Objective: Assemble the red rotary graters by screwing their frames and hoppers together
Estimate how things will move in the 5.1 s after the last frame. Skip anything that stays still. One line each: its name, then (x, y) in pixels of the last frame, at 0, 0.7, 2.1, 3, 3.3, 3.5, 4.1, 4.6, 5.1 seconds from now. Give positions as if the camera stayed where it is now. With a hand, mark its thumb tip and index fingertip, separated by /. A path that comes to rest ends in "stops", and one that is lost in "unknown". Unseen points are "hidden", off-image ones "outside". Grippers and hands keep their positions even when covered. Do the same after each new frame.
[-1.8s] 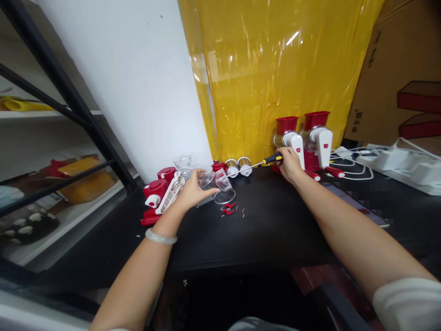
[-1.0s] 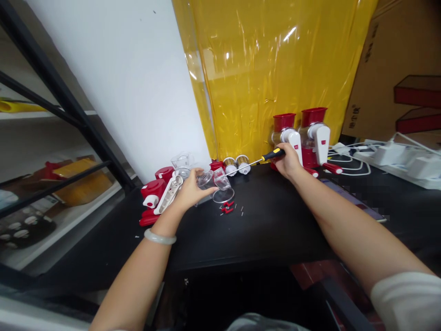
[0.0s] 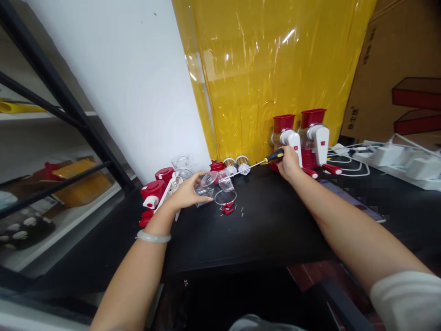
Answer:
black and yellow screwdriver: (267, 160) (266, 155) (262, 163) (259, 165) (253, 172) (254, 188) (248, 160) (245, 161) (246, 152)
clear plastic grater hopper housing: (216, 186) (202, 170) (219, 171) (205, 176) (202, 176) (201, 175) (193, 170) (212, 164) (216, 147)
left hand: (211, 198)/(208, 173) (194, 170)/(177, 157) (223, 169)/(217, 144) (203, 164)/(191, 153) (198, 163)/(186, 156) (196, 162)/(185, 156) (177, 155)/(171, 158) (201, 148)/(188, 148) (226, 161)/(221, 156)
right hand: (280, 144)/(283, 149) (281, 145)/(283, 149) (277, 149)/(277, 151) (270, 152)/(272, 155) (261, 166)/(265, 164) (270, 194)/(263, 188) (247, 174)/(250, 171) (228, 172)/(232, 159) (226, 156)/(233, 150)

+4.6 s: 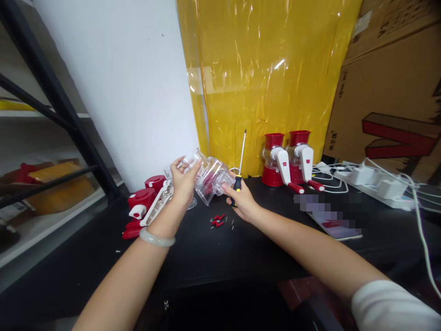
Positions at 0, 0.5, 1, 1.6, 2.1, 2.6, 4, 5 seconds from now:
black and yellow screwdriver: (239, 175) (239, 166) (230, 169) (228, 189) (228, 188) (228, 189) (224, 189) (224, 184)
clear plastic grater hopper housing: (207, 176) (212, 160) (189, 161) (170, 167) (168, 166) (171, 165) (167, 166) (161, 166)
left hand: (197, 160)/(184, 159) (220, 174)/(216, 169) (203, 167)/(197, 166) (179, 171)/(179, 170) (179, 172)/(180, 171) (184, 169)/(181, 170) (179, 171)/(178, 171) (175, 169)/(173, 170)
right hand: (222, 185)/(227, 172) (221, 169)/(227, 164) (223, 175)/(224, 180) (230, 195)/(235, 195) (230, 194)/(235, 194) (228, 195)/(233, 196) (227, 198)/(228, 193) (239, 178)/(237, 188)

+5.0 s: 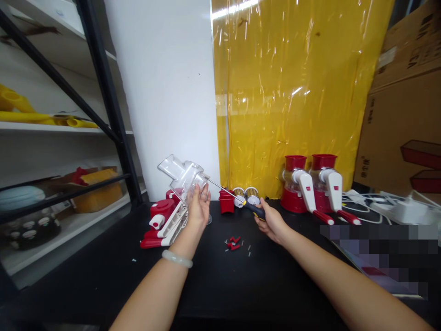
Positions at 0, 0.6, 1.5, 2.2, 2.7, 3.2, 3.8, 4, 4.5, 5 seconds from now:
black and yellow screwdriver: (243, 202) (247, 198) (254, 195) (258, 195) (257, 194) (265, 194) (251, 205) (250, 206) (249, 207) (245, 209)
clear plastic grater hopper housing: (186, 178) (188, 177) (216, 183) (234, 190) (235, 189) (217, 185) (194, 179) (193, 180) stops
left hand: (198, 183)/(196, 183) (201, 182)/(196, 181) (229, 196)/(218, 192) (240, 203)/(226, 197) (241, 202)/(225, 198) unknown
right hand: (259, 197)/(256, 208) (261, 197)/(261, 201) (249, 203)/(255, 205) (246, 207)/(246, 199) (245, 204)/(245, 200) (251, 203)/(252, 203) (253, 210)/(259, 215) (253, 210)/(260, 215) (251, 211)/(259, 217) (247, 213)/(255, 220)

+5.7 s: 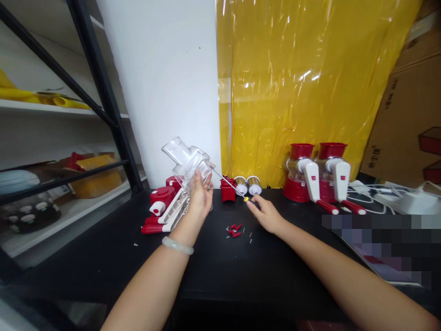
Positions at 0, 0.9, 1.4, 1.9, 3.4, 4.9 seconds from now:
black and yellow screwdriver: (244, 198) (242, 190) (242, 191) (241, 190) (241, 185) (243, 188)
clear plastic grater hopper housing: (189, 164) (182, 165) (181, 166) (181, 166) (179, 169) (183, 171)
left hand: (197, 169)/(199, 168) (190, 169)/(192, 168) (189, 169)/(191, 168) (188, 170)/(190, 169) (185, 172)/(190, 170) (188, 174)/(203, 173)
right hand: (247, 203)/(253, 208) (250, 200)/(251, 196) (255, 191)/(256, 194) (262, 185)/(257, 194) (257, 192)/(258, 188) (266, 183)/(259, 191)

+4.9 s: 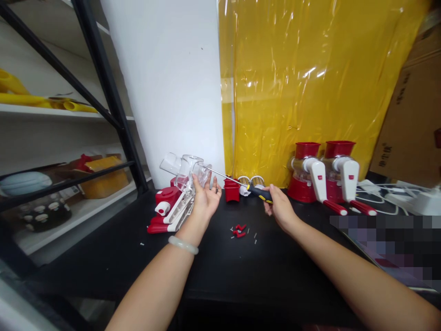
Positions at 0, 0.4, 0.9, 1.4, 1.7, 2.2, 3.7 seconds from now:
black and yellow screwdriver: (247, 188) (248, 185) (249, 186) (248, 186) (249, 187) (249, 186) (290, 181)
clear plastic grater hopper housing: (187, 171) (188, 170) (188, 171) (187, 171) (188, 170) (188, 170) (221, 170)
left hand: (192, 174)/(207, 173) (193, 174)/(207, 173) (194, 174)/(206, 173) (193, 174)/(206, 172) (194, 174)/(206, 172) (193, 172)/(208, 172) (231, 182)/(223, 175)
right hand: (271, 183)/(263, 191) (266, 189)/(269, 186) (263, 192)/(268, 185) (266, 186)/(266, 188) (268, 185)/(269, 187) (266, 186)/(267, 187) (278, 174)/(288, 175)

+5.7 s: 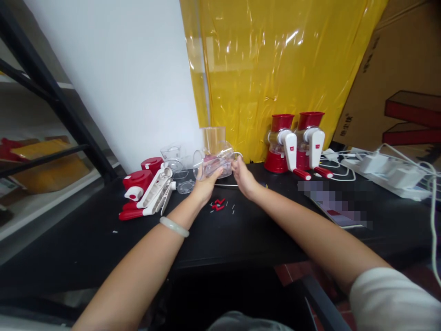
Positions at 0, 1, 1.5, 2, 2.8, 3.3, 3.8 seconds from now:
clear plastic grater hopper housing: (215, 156) (209, 155) (207, 156) (207, 157) (201, 155) (219, 156) (221, 160)
left hand: (222, 168)/(214, 161) (218, 165)/(213, 161) (216, 164)/(212, 162) (213, 163)/(213, 167) (212, 162)/(205, 163) (226, 170)/(215, 165) (229, 171)/(216, 167)

